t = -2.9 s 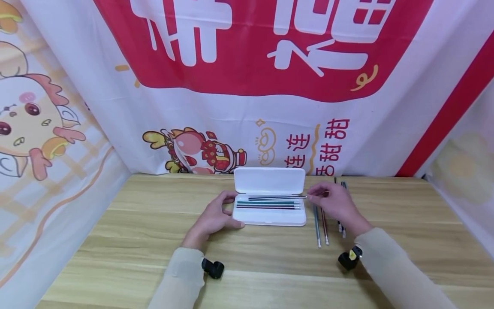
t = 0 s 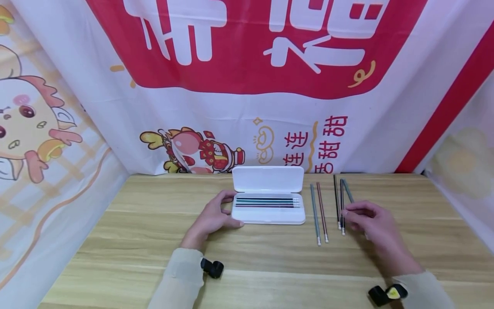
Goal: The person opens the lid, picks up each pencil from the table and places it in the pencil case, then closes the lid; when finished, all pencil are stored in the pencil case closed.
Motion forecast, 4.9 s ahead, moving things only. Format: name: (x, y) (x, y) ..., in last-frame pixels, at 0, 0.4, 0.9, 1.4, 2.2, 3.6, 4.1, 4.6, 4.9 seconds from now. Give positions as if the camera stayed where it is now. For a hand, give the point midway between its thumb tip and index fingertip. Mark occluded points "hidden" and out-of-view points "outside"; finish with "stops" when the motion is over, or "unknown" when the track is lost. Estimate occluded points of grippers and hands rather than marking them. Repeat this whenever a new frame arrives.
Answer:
teal pencil: (352, 203) (352, 203) (357, 210) (356, 209) (357, 208) (359, 201) (358, 189) (317, 189) (292, 197)
right hand: (338, 208) (358, 215) (361, 223) (361, 226) (363, 229) (372, 219) (370, 214) (339, 205) (318, 204)

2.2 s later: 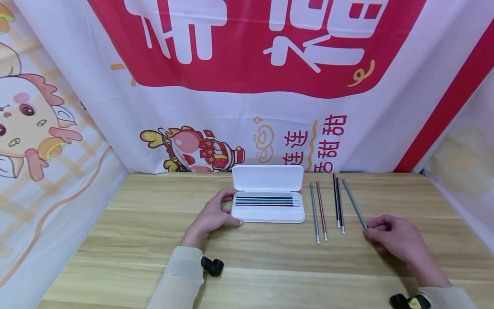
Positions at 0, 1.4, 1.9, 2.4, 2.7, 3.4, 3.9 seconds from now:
teal pencil: (356, 207) (358, 200) (357, 188) (316, 188) (292, 196) (267, 201) (266, 202)
right hand: (363, 227) (371, 218) (369, 212) (338, 204) (317, 203) (293, 199) (288, 201)

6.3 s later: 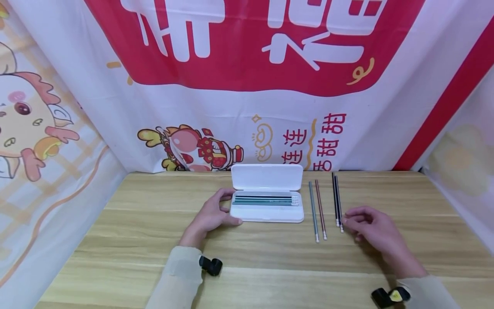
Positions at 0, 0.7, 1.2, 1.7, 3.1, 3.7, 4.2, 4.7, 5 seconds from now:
dark blue pencil: (339, 203) (339, 204) (338, 203) (339, 202) (341, 184) (305, 175) (282, 186) (267, 196) (266, 197)
black striped pencil: (335, 198) (335, 198) (338, 199) (334, 199) (332, 185) stops
right hand: (340, 215) (336, 218) (338, 220) (339, 218) (342, 205) (319, 196) (303, 195) (289, 197) (286, 197)

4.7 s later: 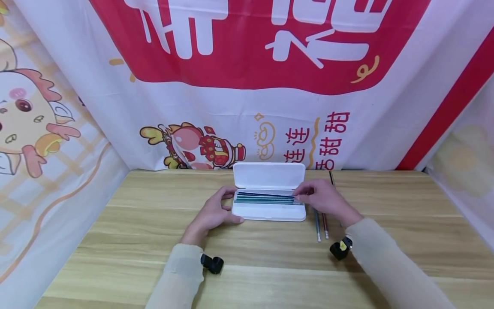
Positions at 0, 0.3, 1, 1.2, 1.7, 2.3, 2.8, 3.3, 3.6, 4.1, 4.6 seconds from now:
black striped pencil: (331, 178) (331, 178) (331, 178) (331, 178) (331, 178) (331, 178) (331, 178) (331, 178) (331, 178) (331, 178) (341, 199)
right hand: (291, 196) (288, 196) (287, 197) (288, 196) (293, 192) (307, 193) (317, 199) (327, 203) (333, 207) (339, 212) (338, 215)

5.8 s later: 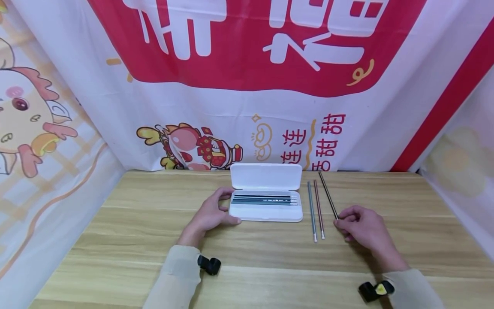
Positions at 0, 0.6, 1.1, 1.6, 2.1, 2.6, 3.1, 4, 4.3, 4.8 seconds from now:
black striped pencil: (329, 197) (329, 197) (326, 196) (324, 187) (317, 182) (310, 185) (288, 188) (264, 194) stops
right hand: (334, 218) (335, 219) (335, 219) (334, 212) (335, 205) (333, 204) (315, 194) (290, 191) stops

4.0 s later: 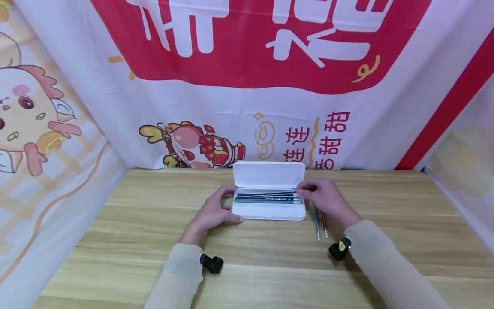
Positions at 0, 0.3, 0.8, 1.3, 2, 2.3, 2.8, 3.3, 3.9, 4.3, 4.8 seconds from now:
red pencil: (324, 222) (324, 222) (324, 222) (324, 222) (324, 222) (324, 222) (324, 222) (324, 222) (330, 207) stops
right hand: (293, 190) (290, 192) (290, 193) (294, 191) (316, 197) (320, 205) (324, 212) (321, 215) (322, 219) (327, 222) (330, 222)

